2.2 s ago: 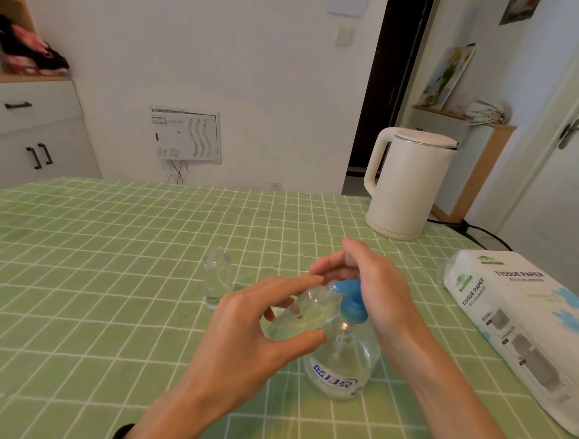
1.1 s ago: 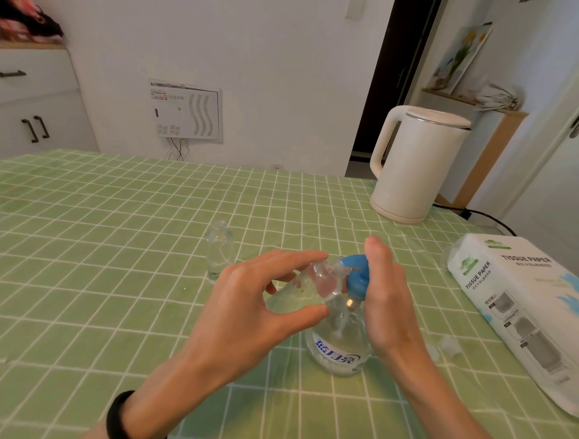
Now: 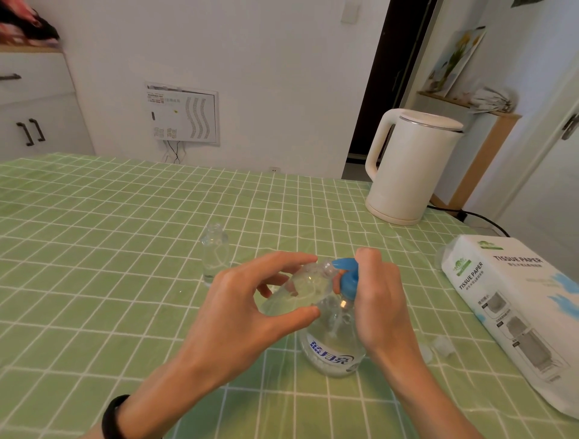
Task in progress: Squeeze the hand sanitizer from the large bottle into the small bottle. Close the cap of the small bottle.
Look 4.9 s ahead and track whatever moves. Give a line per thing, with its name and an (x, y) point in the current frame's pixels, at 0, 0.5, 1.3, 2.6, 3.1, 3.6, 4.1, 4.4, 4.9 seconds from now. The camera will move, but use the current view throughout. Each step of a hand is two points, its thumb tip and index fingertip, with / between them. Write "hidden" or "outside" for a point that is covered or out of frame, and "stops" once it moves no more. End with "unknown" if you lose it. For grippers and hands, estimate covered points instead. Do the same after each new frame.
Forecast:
large clear sanitizer bottle with blue pump: (334, 331) (334, 330) (326, 302) (334, 300) stops
small clear plastic bottle: (299, 291) (299, 289) (282, 320) (262, 371) (264, 386) (265, 392) stops
small translucent bottle cap: (424, 353) (424, 353) (424, 353) (320, 304) (318, 357) (310, 375) (307, 381) stops
left hand: (316, 313)/(318, 259) (320, 311)/(318, 256) (307, 340)/(289, 284) (283, 402)/(277, 331) (291, 426)/(291, 341) (293, 435)/(296, 349) (293, 434)/(297, 349) (295, 436)/(296, 350) (294, 438)/(297, 352)
right hand: (356, 254)/(354, 295) (359, 240)/(354, 302) (362, 224)/(313, 268) (321, 312)/(321, 291) (322, 367)/(316, 338) (308, 396)/(308, 336) (324, 385)/(318, 326) (317, 392)/(310, 350) (316, 392)/(307, 355)

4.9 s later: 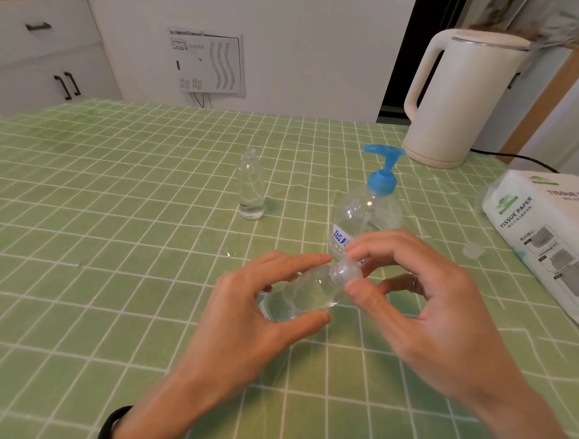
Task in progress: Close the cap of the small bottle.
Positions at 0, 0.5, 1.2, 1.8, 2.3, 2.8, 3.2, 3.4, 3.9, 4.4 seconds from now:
small clear plastic bottle: (302, 292) (302, 295) (305, 296) (247, 234) (177, 214) stops
small clear plastic bottle: (252, 185) (252, 185) (252, 185) (252, 185) (252, 185) (252, 185) (252, 185) (250, 181) (287, 214) (314, 269)
small translucent bottle cap: (346, 272) (348, 276) (352, 278) (251, 196) (165, 179) stops
small translucent bottle cap: (473, 251) (473, 251) (473, 251) (473, 251) (473, 251) (473, 251) (473, 251) (475, 257) (470, 221) (412, 236)
left hand: (330, 323)/(333, 256) (331, 323)/(334, 257) (327, 324)/(327, 272) (262, 258)/(247, 208) (183, 223)/(167, 177) (290, 222)/(248, 151) (280, 198)/(235, 158) (264, 197)/(247, 171) (302, 238)/(290, 204) (332, 301)/(318, 251)
right hand: (353, 281)/(344, 253) (349, 284)/(340, 264) (344, 290)/(338, 273) (384, 252)/(377, 235) (433, 239)/(440, 221) (463, 266)/(466, 231) (466, 268)/(452, 245) (459, 258)/(451, 248) (445, 222)/(449, 214) (388, 253)/(396, 229)

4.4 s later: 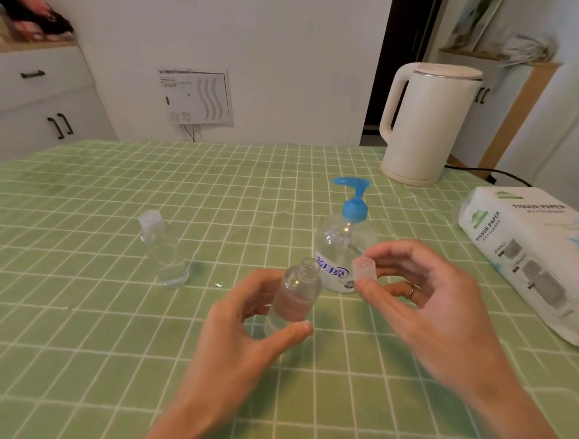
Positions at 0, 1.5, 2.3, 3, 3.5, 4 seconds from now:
small clear plastic bottle: (293, 299) (293, 326) stops
small translucent bottle cap: (364, 270) (336, 301) (334, 300) (334, 300) (334, 302) (337, 305)
left hand: (312, 329)/(297, 281) (317, 360)/(311, 304) (314, 359)/(310, 303) (315, 361)/(309, 303) (317, 364)/(311, 306) (316, 364)/(312, 308)
right hand: (359, 279)/(365, 256) (330, 322)/(341, 287) (336, 318)/(328, 283) (335, 314)/(326, 275) (336, 312)/(323, 278) (334, 320)/(323, 272)

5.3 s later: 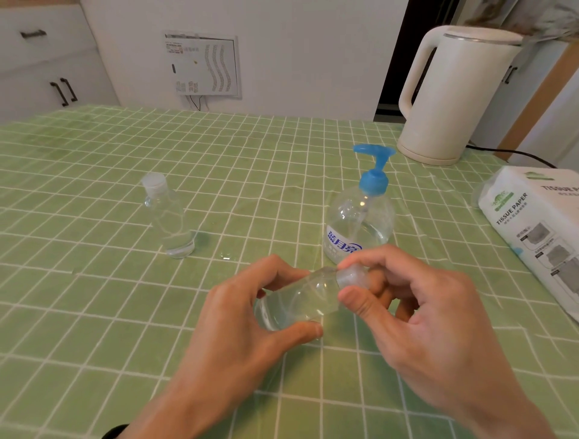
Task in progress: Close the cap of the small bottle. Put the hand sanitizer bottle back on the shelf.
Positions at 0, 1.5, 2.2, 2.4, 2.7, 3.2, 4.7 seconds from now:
large clear sanitizer bottle with blue pump: (360, 223) (360, 223) (361, 227) (346, 255) (324, 355) hidden hidden
small clear plastic bottle: (169, 219) (171, 215) (196, 249) (194, 275) (127, 371) hidden hidden
small clear plastic bottle: (299, 300) (156, 242) (160, 261) (155, 288) (72, 400) hidden hidden
small translucent bottle cap: (155, 183) (156, 183) (185, 213) (183, 238) (89, 332) hidden hidden
small translucent bottle cap: (352, 279) (141, 206) (148, 222) (141, 244) (40, 336) hidden hidden
left hand: (324, 335)/(312, 289) (201, 250)/(184, 202) (216, 271)/(204, 239) (216, 297)/(196, 258) (151, 397)/(127, 324) unknown
right hand: (337, 296)/(337, 279) (388, 236)/(410, 204) (324, 242)/(374, 200) (308, 270)/(352, 212) (283, 358)/(312, 255) unknown

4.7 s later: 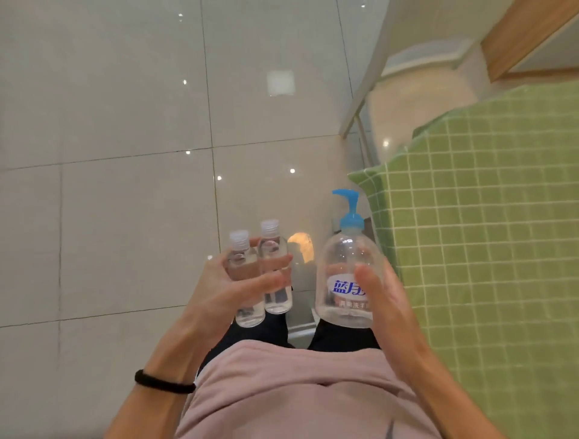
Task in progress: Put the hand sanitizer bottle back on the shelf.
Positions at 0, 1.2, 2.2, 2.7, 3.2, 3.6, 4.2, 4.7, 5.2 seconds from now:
large clear sanitizer bottle with blue pump: (349, 274) outside outside outside outside outside outside outside outside
small clear plastic bottle: (275, 270) outside outside outside outside outside outside outside outside
small clear plastic bottle: (244, 281) outside outside outside outside outside outside outside outside
small translucent bottle cap: (271, 227) outside outside outside outside outside outside outside outside
small translucent bottle cap: (240, 240) outside outside outside outside outside outside outside outside
left hand: (285, 282)/(274, 248) outside outside outside outside outside outside outside outside
right hand: (357, 269)/(347, 240) outside outside outside outside outside outside outside outside

